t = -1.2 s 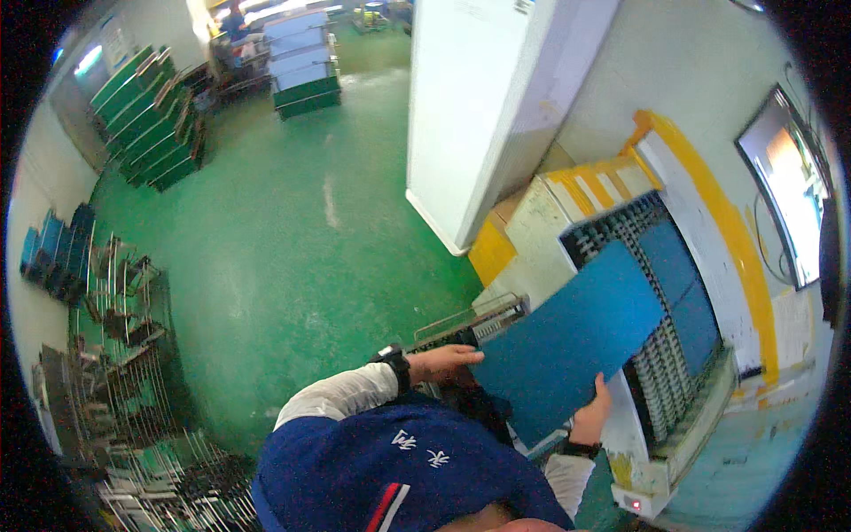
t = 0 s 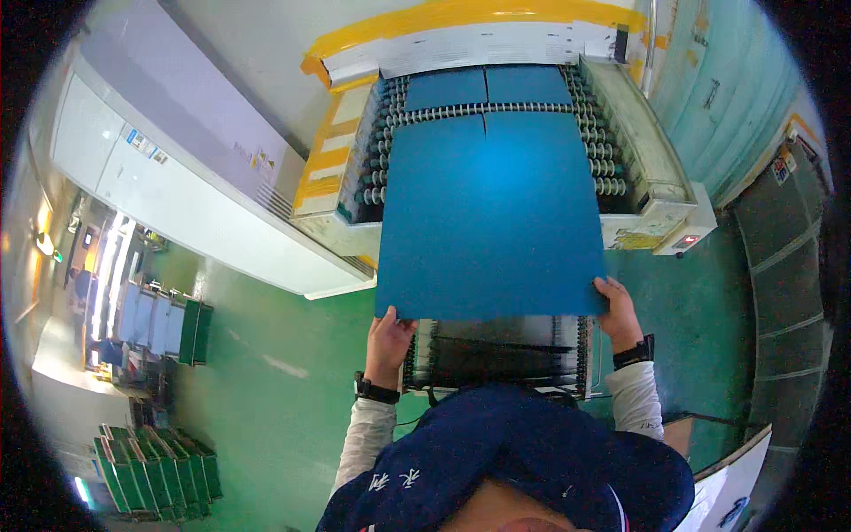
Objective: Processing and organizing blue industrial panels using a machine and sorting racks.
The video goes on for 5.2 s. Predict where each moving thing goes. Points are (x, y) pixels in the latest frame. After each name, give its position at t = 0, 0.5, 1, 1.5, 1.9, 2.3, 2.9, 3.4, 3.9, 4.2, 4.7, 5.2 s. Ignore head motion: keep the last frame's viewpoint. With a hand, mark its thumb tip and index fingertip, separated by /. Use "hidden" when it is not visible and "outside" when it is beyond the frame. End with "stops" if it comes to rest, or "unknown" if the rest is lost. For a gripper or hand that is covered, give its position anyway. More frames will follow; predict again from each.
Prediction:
blue panel: (436, 206) (438, 187) (443, 176) (466, 104) stops
blue panel: (543, 203) (545, 186) (547, 176) (545, 112) stops
left hand: (392, 309)/(396, 301) (393, 280)/(396, 274) (395, 262)/(401, 260) (403, 277)/(413, 269) (418, 354)/(425, 350) (414, 374)/(423, 375) (425, 367)/(433, 370) (465, 355)/(467, 354) (467, 361)/(464, 358) (499, 380)/(497, 380) (511, 393)/(508, 393) (508, 392)/(500, 391)
right hand: (595, 282)/(587, 279) (604, 272)/(597, 272) (603, 257)/(599, 259) (583, 272)/(574, 270) (500, 339)/(504, 330) (491, 348)/(498, 339) (553, 296)/(554, 301) (624, 325)/(617, 334) (666, 281)/(656, 287) (674, 269)/(663, 271) (673, 256)/(661, 260) (673, 251)/(662, 254)

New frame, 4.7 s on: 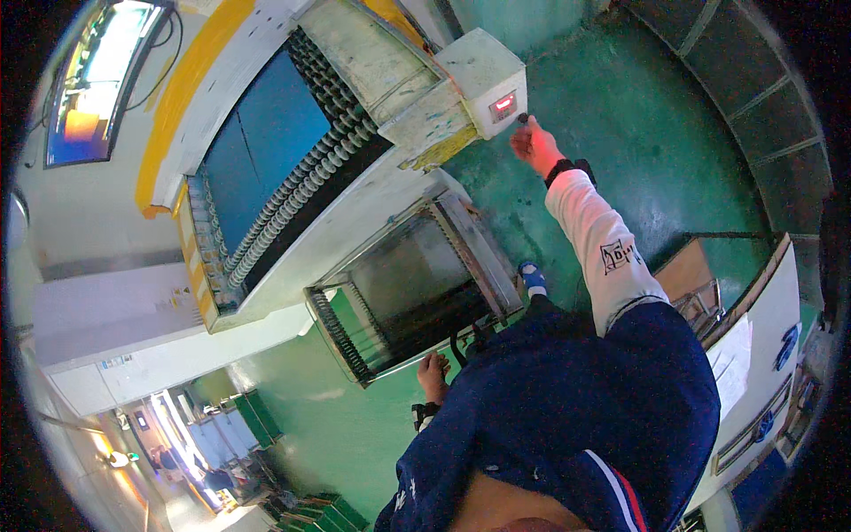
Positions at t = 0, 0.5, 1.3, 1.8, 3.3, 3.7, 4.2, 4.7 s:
left hand: (435, 353)/(436, 351) (433, 353)/(432, 351) (443, 350)/(437, 347) (459, 339)/(433, 327) (466, 337)/(432, 323) (468, 340)/(437, 322) (460, 342)/(429, 327) (462, 342)/(431, 325)

